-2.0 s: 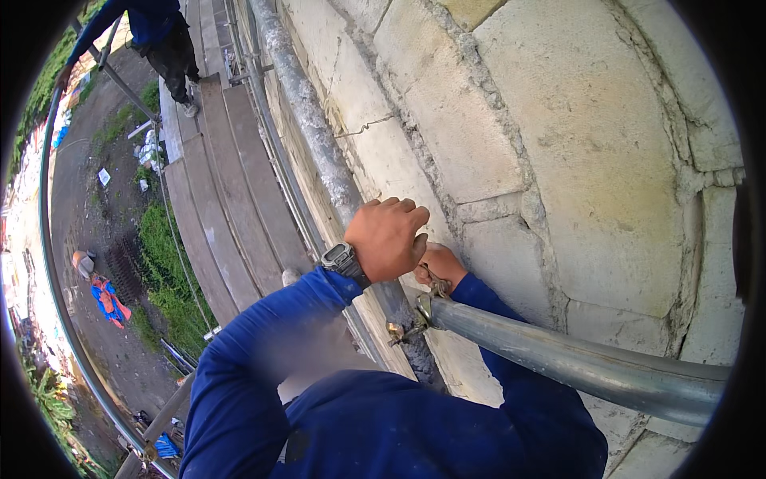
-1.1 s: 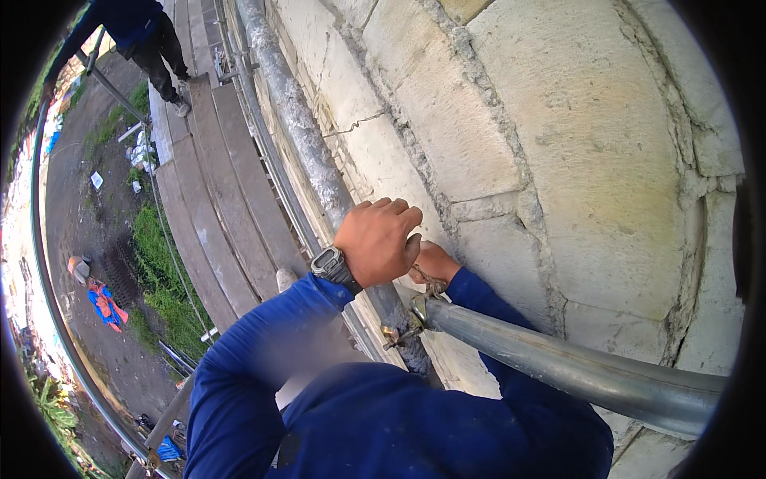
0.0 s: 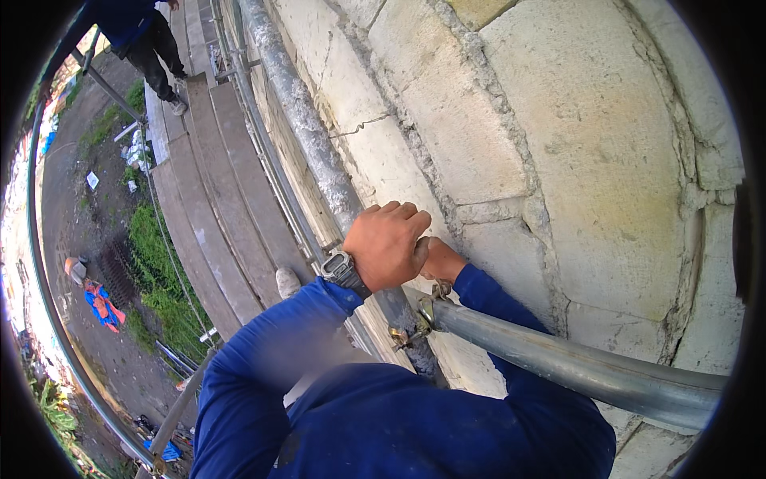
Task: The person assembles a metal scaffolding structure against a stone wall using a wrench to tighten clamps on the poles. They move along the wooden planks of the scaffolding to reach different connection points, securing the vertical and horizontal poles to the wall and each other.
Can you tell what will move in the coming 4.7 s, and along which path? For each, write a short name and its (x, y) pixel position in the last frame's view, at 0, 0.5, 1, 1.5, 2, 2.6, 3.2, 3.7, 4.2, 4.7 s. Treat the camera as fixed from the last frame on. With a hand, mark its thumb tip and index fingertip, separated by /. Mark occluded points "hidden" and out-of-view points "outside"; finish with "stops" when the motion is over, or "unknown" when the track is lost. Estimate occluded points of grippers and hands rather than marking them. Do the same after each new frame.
metal combination wrench: (429, 261) (430, 244) (432, 245) (440, 240) (487, 293) (474, 263) (459, 268) (477, 285) (475, 306) (481, 297)
left hand: (422, 241)/(420, 229) (421, 240)/(424, 224) (421, 238)/(421, 225) (405, 227)/(416, 206) (403, 226)/(411, 217) (407, 230)/(411, 219) (408, 231)/(412, 222) (404, 228)/(408, 217) stops
right hand: (413, 257)/(414, 264) (422, 232)/(420, 208) (420, 212)/(416, 219) (432, 203)/(435, 214) (510, 291)/(503, 296) (500, 213)/(489, 241) (458, 222)/(463, 252) (490, 253)/(485, 272) (519, 318)/(503, 321) (512, 300)/(507, 306)

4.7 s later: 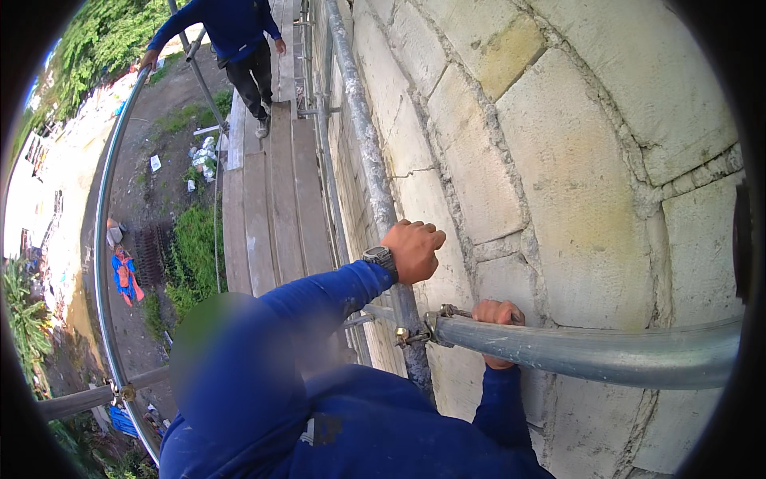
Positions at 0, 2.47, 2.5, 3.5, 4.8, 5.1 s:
metal combination wrench: (479, 316) (465, 279) (467, 279) hidden hidden (446, 334)
left hand: (428, 254)/(430, 246) (430, 255)/(433, 246) (429, 255)/(432, 246) (427, 255)/(431, 247) (454, 316)/(445, 309) (454, 312)/(447, 305)
right hand: (504, 319)/(501, 331) (470, 238)/(469, 258) (471, 241)/(469, 261) (495, 339)/(491, 338) (436, 352)/(439, 345) (427, 336)/(430, 327)

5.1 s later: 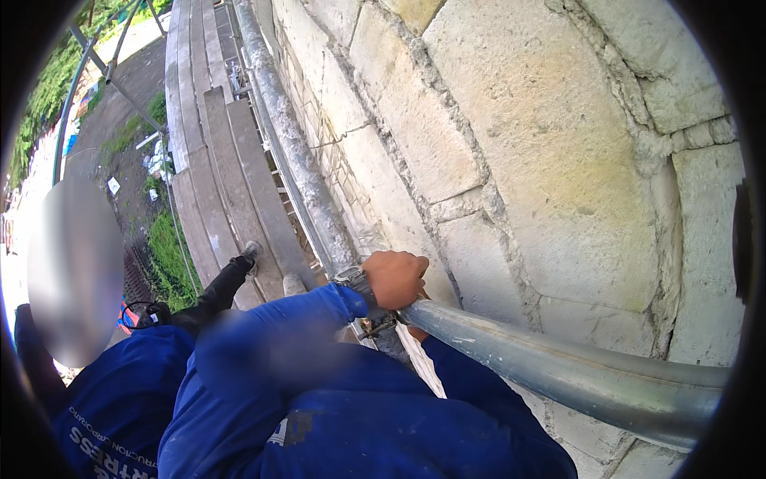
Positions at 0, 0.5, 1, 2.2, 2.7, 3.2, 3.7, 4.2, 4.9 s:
metal combination wrench: (424, 293) (429, 293) (429, 295) hidden (419, 244) (458, 297) (447, 327) (424, 292) (391, 242)
left hand: (421, 283)/(413, 275) (419, 279)/(413, 273) (416, 285)/(408, 278) (419, 284)/(420, 278) (403, 247)/(406, 245) (418, 279)/(424, 281) (419, 283)/(426, 282) (416, 289)/(426, 283) (412, 287)/(419, 280)
right hand: (404, 299)/(406, 289) (443, 328)/(446, 314) (463, 336)/(464, 322) (405, 274)/(402, 269) (421, 219)/(424, 197) (482, 303)/(482, 280) (453, 341)/(453, 336) (415, 292)/(417, 279) (398, 244)/(393, 239)

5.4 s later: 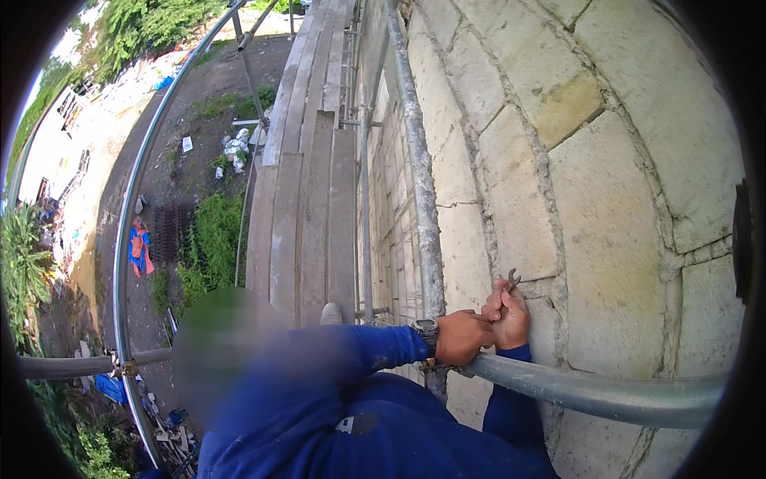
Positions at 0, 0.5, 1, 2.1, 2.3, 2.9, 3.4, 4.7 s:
metal combination wrench: (499, 303) (506, 341) (480, 356) (481, 352) (481, 351) (502, 347) (509, 345) (460, 381)
left hand: (473, 350)/(480, 345) (473, 336)/(480, 336) (471, 314)/(482, 305) (434, 322)/(430, 315) (433, 320)/(429, 315) (434, 324)/(430, 318) (428, 332)/(407, 329) (474, 340)/(475, 342)
right hand: (507, 295)/(501, 283) (528, 337)/(510, 337) (476, 334)/(472, 337) (478, 338)/(478, 341) (475, 334)/(476, 338) (507, 335)/(492, 343) (534, 335)/(515, 341) (458, 385)/(460, 376)

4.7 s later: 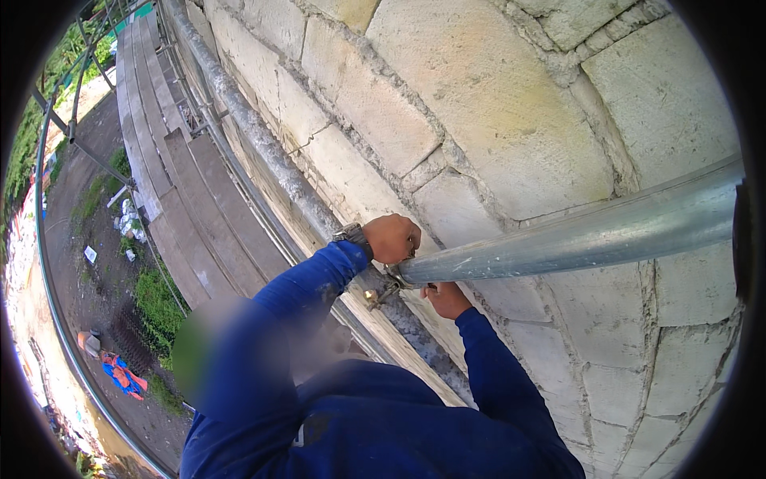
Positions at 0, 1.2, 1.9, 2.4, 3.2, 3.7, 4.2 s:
metal combination wrench: (427, 287) (434, 318) (471, 341) (444, 331) (365, 394) (220, 385) (123, 420)
left hand: (407, 246)/(410, 247) (593, 426)/(607, 373) outside outside (398, 406)/(403, 369) (220, 377)/(241, 360) (117, 410)/(126, 410)
right hand: (427, 292)/(424, 283) (449, 336)/(446, 334) (467, 361)/(464, 361) (448, 348)/(443, 345) (382, 376)/(366, 370) (354, 312)/(337, 290) (345, 269)/(336, 231)

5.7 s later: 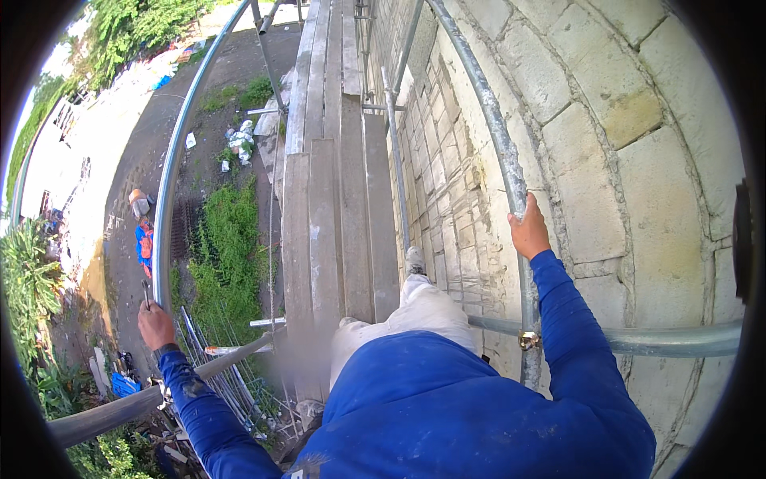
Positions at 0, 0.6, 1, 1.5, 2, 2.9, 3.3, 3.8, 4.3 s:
metal combination wrench: (147, 299) (151, 299) (146, 305) (148, 242) (144, 197) (133, 226) (142, 220) (145, 215) (144, 221)
left hand: (149, 300)/(149, 302) (152, 303)/(153, 306) (148, 307)/(145, 310) (148, 243)/(145, 247) (149, 194)/(141, 203) (139, 219)/(129, 226) (145, 212)/(136, 220) (147, 207)/(140, 215) (146, 217)/(137, 224)
right hand: (512, 216)/(531, 193) (523, 208)/(537, 187) (488, 112)/(500, 89) (483, 115)/(495, 90) (486, 94)/(497, 78) (451, 35)/(461, 28) (454, 40)/(467, 26) (456, 41)/(467, 27) (452, 41)/(463, 32)

